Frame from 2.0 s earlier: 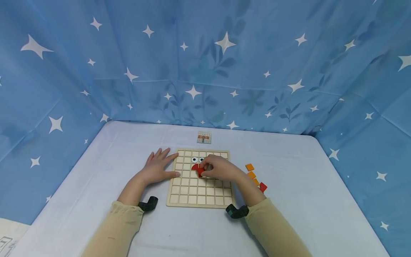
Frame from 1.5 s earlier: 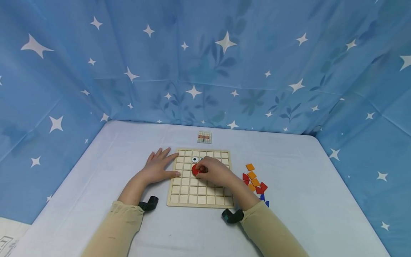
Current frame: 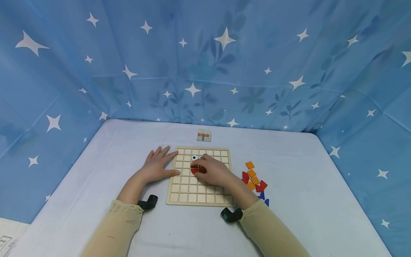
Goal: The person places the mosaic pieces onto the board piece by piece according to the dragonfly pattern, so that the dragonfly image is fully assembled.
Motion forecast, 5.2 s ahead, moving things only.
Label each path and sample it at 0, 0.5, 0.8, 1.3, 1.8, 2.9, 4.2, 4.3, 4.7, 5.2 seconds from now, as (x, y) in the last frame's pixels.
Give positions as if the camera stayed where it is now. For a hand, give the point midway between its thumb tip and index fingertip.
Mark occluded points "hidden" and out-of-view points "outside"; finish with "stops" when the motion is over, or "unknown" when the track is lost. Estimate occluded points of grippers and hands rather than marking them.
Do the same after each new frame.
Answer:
orange square mosaic piece: (250, 165) (250, 165) (250, 165) (250, 165) hidden (250, 165) (225, 159) (219, 159) (201, 161) (188, 163)
right hand: (195, 171) (199, 171) (200, 170) (200, 172) (229, 160) (255, 166) (230, 160) (224, 161) (206, 162) (192, 165)

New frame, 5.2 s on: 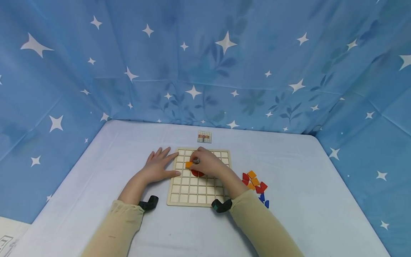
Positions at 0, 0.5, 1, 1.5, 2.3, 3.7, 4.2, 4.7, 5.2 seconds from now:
red quarter-circle mosaic piece: (245, 176) (245, 176) (245, 176) (245, 176) (245, 176) (243, 175) (242, 174) (241, 172) (227, 165)
right hand: (192, 166) (191, 167) (191, 167) (193, 165) (241, 162) (246, 175) (247, 175) (246, 173) (232, 166)

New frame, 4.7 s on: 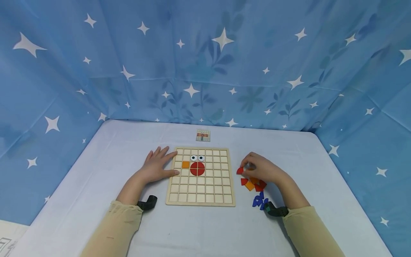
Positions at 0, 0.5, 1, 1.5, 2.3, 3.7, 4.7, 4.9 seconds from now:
red quarter-circle mosaic piece: (240, 171) (225, 164) (201, 162) (183, 163) (177, 165) stops
right hand: (245, 172) (231, 165) (206, 162) (187, 163) (181, 165) (239, 164) (256, 172) (255, 172)

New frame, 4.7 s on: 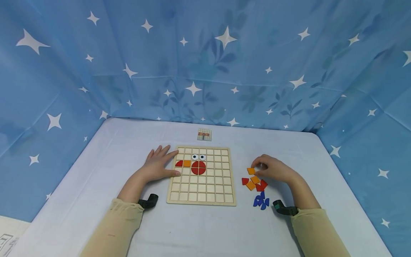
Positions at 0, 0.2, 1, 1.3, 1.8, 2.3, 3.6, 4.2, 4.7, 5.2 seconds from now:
orange square mosaic piece: (251, 171) (250, 170) (246, 165) (238, 164) (217, 163) (199, 165) (186, 170) stops
right hand: (257, 172) (257, 172) (253, 168) (244, 166) (222, 165) (204, 167) (190, 172) (208, 167) (239, 172) (247, 183)

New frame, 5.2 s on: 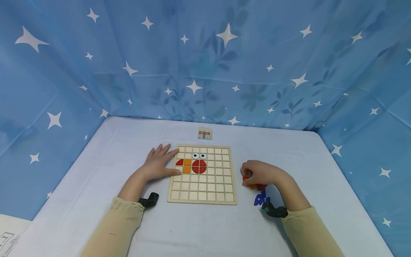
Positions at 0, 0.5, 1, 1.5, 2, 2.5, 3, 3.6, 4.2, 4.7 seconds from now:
red quarter-circle mosaic piece: (245, 178) (243, 173) (242, 169) (241, 171) (240, 170) (226, 165) (198, 165) (179, 169) stops
right hand: (248, 182) (245, 174) (245, 172) (244, 173) (246, 171) (232, 166) (203, 165) (183, 170) stops

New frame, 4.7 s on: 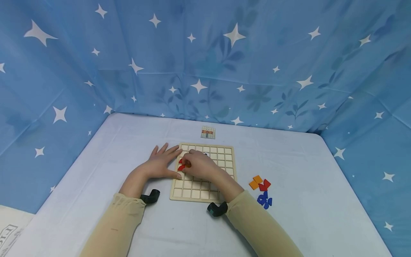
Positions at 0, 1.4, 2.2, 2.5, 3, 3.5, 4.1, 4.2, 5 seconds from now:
orange square mosaic piece: (258, 179) (258, 179) (258, 179) (257, 177) (257, 176) (256, 175) (256, 168) (254, 167) (228, 160)
right hand: (185, 168) (257, 169) (262, 179) (261, 178) (261, 178) (261, 177) (261, 171) (258, 169) (232, 162)

